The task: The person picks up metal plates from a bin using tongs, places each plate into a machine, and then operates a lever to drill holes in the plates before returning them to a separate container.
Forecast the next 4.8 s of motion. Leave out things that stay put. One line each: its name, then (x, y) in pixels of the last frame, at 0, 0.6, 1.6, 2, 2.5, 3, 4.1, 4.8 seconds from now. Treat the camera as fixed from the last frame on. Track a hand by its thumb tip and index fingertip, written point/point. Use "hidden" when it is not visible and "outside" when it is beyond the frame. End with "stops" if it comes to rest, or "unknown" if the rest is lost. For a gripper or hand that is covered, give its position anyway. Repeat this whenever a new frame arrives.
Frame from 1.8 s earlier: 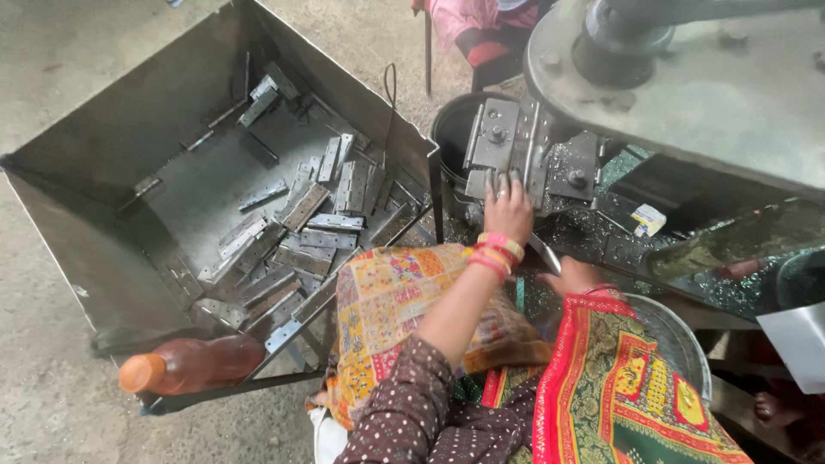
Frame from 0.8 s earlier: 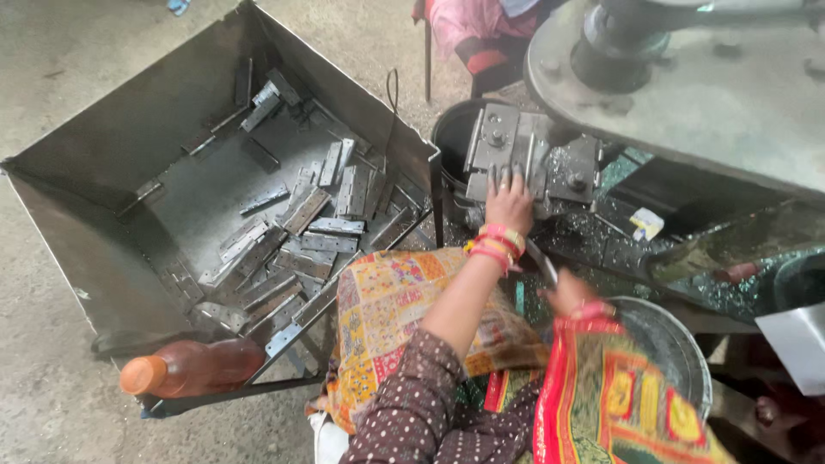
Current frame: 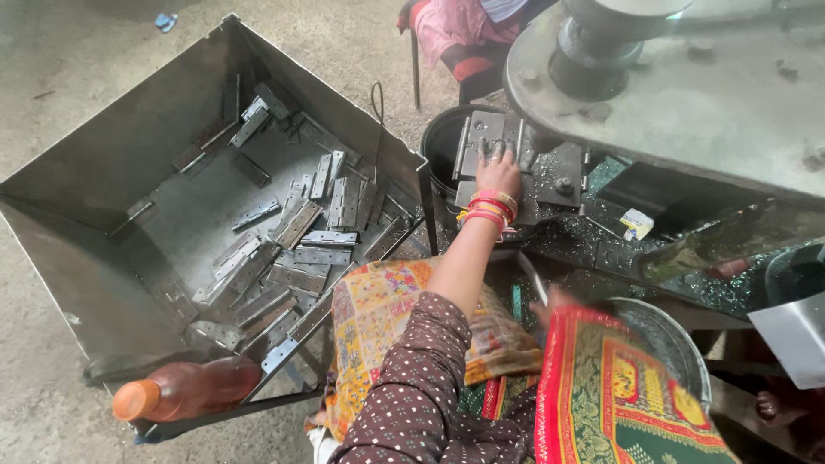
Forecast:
steel hinge plate: (516, 140) (519, 202) (501, 190) (513, 184) (512, 187) (514, 180) (516, 153) (522, 140)
left hand: (512, 172)/(513, 159) (514, 237)/(514, 217) (499, 216)/(476, 190) (515, 219)/(510, 193) (511, 221)/(510, 199) (509, 217)/(507, 195) (515, 197)/(513, 181) (516, 175)/(515, 159)
right hand: (526, 304)/(549, 298) (551, 263)/(571, 254) (552, 267)/(567, 260) (525, 296)/(550, 289) (523, 300)/(545, 287) (532, 297)/(553, 289) stops

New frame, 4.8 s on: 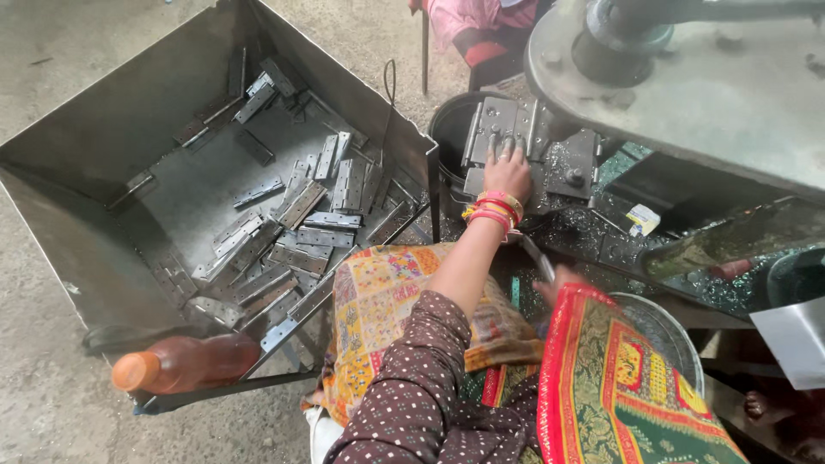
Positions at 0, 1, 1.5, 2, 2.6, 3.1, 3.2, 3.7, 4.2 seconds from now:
dark steel hinge plate: (333, 220) (333, 220) (333, 220) (324, 231) (309, 234) (310, 237) (309, 239) (466, 166) (491, 174)
left hand: (523, 167)/(522, 151) (326, 211)/(333, 205) (322, 232)/(324, 208) (328, 234)/(329, 220) (327, 245)/(330, 230) (333, 251)/(340, 242) (332, 250)/(336, 243) (442, 191)/(459, 169) (468, 218)/(487, 184)
right hand: (532, 285)/(553, 284) (551, 270)/(569, 260) (551, 272)/(568, 263) (551, 270)/(568, 261) (551, 270)/(568, 261) (551, 267)/(567, 259) (547, 266)/(563, 258) (542, 277)/(556, 268) (538, 276)/(550, 267)

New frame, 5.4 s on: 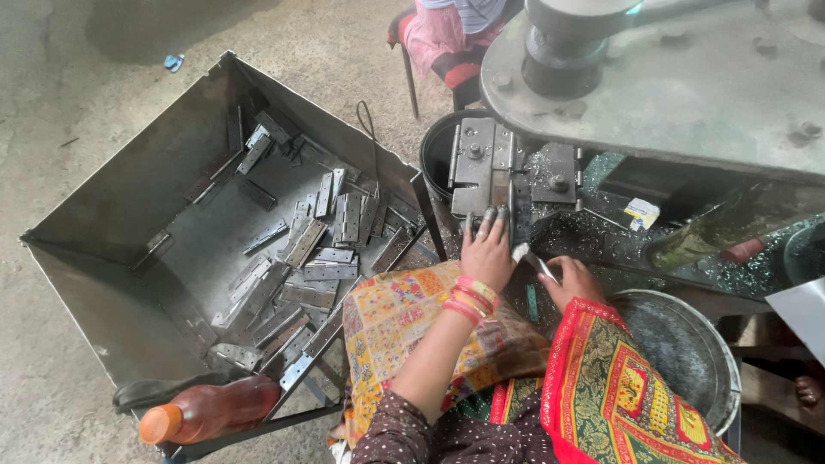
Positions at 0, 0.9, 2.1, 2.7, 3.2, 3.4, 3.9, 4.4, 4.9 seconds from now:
bent metal lever handle: (538, 263) (533, 279) (529, 283) (528, 285) (540, 268) (535, 270) (536, 272) (534, 269) (530, 276)
dark steel hinge plate: (509, 206) (508, 179) (506, 157) (506, 153) (517, 207) (519, 212) (494, 194) (505, 186) (507, 179)
left hand: (520, 246)/(506, 214) (505, 220)/(501, 194) (510, 198)/(506, 187) (505, 180)/(505, 172) (508, 244)/(508, 226) (507, 235)/(506, 227) (498, 207)/(497, 186) (511, 225)/(503, 200) (504, 217)/(500, 196)
right hand: (541, 276)/(553, 264) (535, 306)/(553, 289) (529, 314)/(550, 307) (530, 308)/(551, 306) (550, 261)/(571, 251) (549, 265)/(569, 253) (549, 265)/(565, 255) (545, 266)/(561, 258) (528, 304)/(549, 291)

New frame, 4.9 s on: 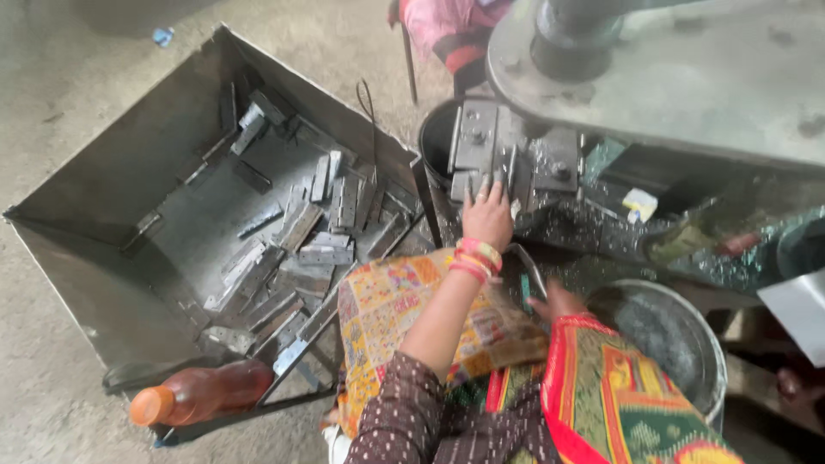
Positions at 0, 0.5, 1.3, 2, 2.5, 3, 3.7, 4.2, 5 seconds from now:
bent metal lever handle: (530, 268) (533, 258) (535, 251) (538, 267) (535, 256) (530, 255) (528, 250) (534, 254) (533, 277)
dark steel hinge plate: (511, 170) (505, 155) (512, 147) (518, 134) (511, 137) stops
grey steel hinge plate: (344, 204) (344, 204) (344, 204) (344, 204) (344, 204) (339, 201) (352, 216) (508, 198) (511, 180)
left hand: (506, 208)/(502, 188) (510, 194)/(504, 178) (514, 187)/(510, 177) (516, 170)/(515, 161) (417, 209)/(405, 194) (347, 220)/(336, 203) (355, 230)/(343, 221) (497, 227)/(470, 209) (508, 217)/(505, 200)
right hand: (528, 297)/(549, 283) (532, 289)/(551, 279) (534, 281)/(556, 276) (534, 293)/(557, 294) (550, 261)/(569, 251) (548, 261)/(565, 249) (543, 263)/(556, 250) (545, 260)/(555, 252) (533, 315)/(553, 295)

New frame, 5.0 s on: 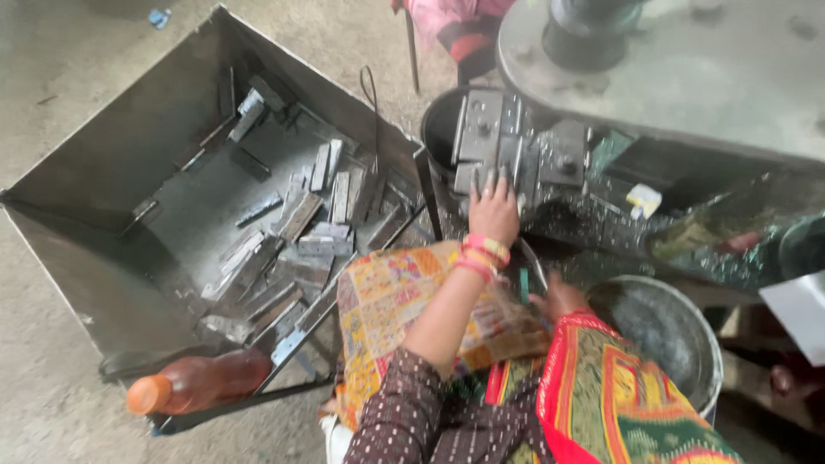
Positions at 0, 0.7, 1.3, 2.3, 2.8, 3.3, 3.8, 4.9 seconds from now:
bent metal lever handle: (534, 264) (541, 249) (541, 243) (541, 248) (538, 244) (539, 248) (537, 262) (536, 266)
grey steel hinge plate: (514, 165) (519, 146) (520, 130) (520, 184) (503, 151) (495, 162) (516, 164) (518, 165)
left hand: (510, 203)/(508, 186) (520, 196)/(514, 183) (521, 169)/(514, 164) (491, 215)/(510, 178) (506, 168)/(503, 156) (492, 186)/(471, 167) (525, 198)/(514, 177) (525, 191)/(512, 171)
right hand: (532, 302)/(553, 283) (539, 283)/(562, 274) (541, 272)/(565, 267) (535, 275)/(560, 269) (533, 271)/(557, 266) (536, 274)/(560, 270) (537, 296)/(559, 291) (535, 292)/(555, 288)

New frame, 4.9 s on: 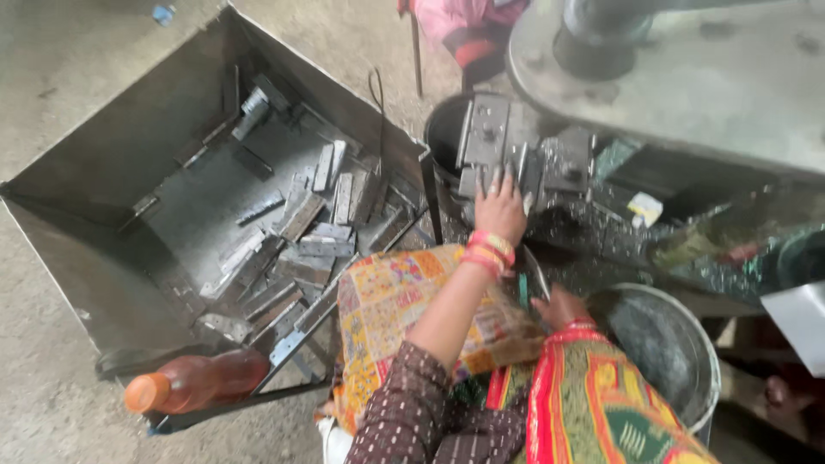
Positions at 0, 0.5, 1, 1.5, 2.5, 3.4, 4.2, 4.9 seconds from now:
bent metal lever handle: (535, 271) (537, 268) (541, 254) (543, 250) (536, 244) (538, 248) (537, 250) (535, 264)
grey steel hinge plate: (518, 170) (518, 151) (526, 134) (527, 129) stops
rusty steel hinge plate: (365, 200) (365, 200) (365, 200) (365, 200) (358, 192) (360, 199) (521, 197) (522, 168)
left hand: (525, 196)/(512, 177) (517, 188)/(510, 168) (528, 170)/(522, 158) (523, 165)/(521, 150) (363, 211)/(360, 205) (372, 198)/(364, 185) (510, 228)/(486, 204) (513, 210)/(511, 192)
right hand: (533, 297)/(553, 294) (537, 293)/(556, 291) (534, 281)/(556, 276) (540, 278)/(563, 276) (549, 261)/(566, 247) (554, 259)/(568, 246) (552, 260)/(562, 250) (534, 302)/(556, 285)

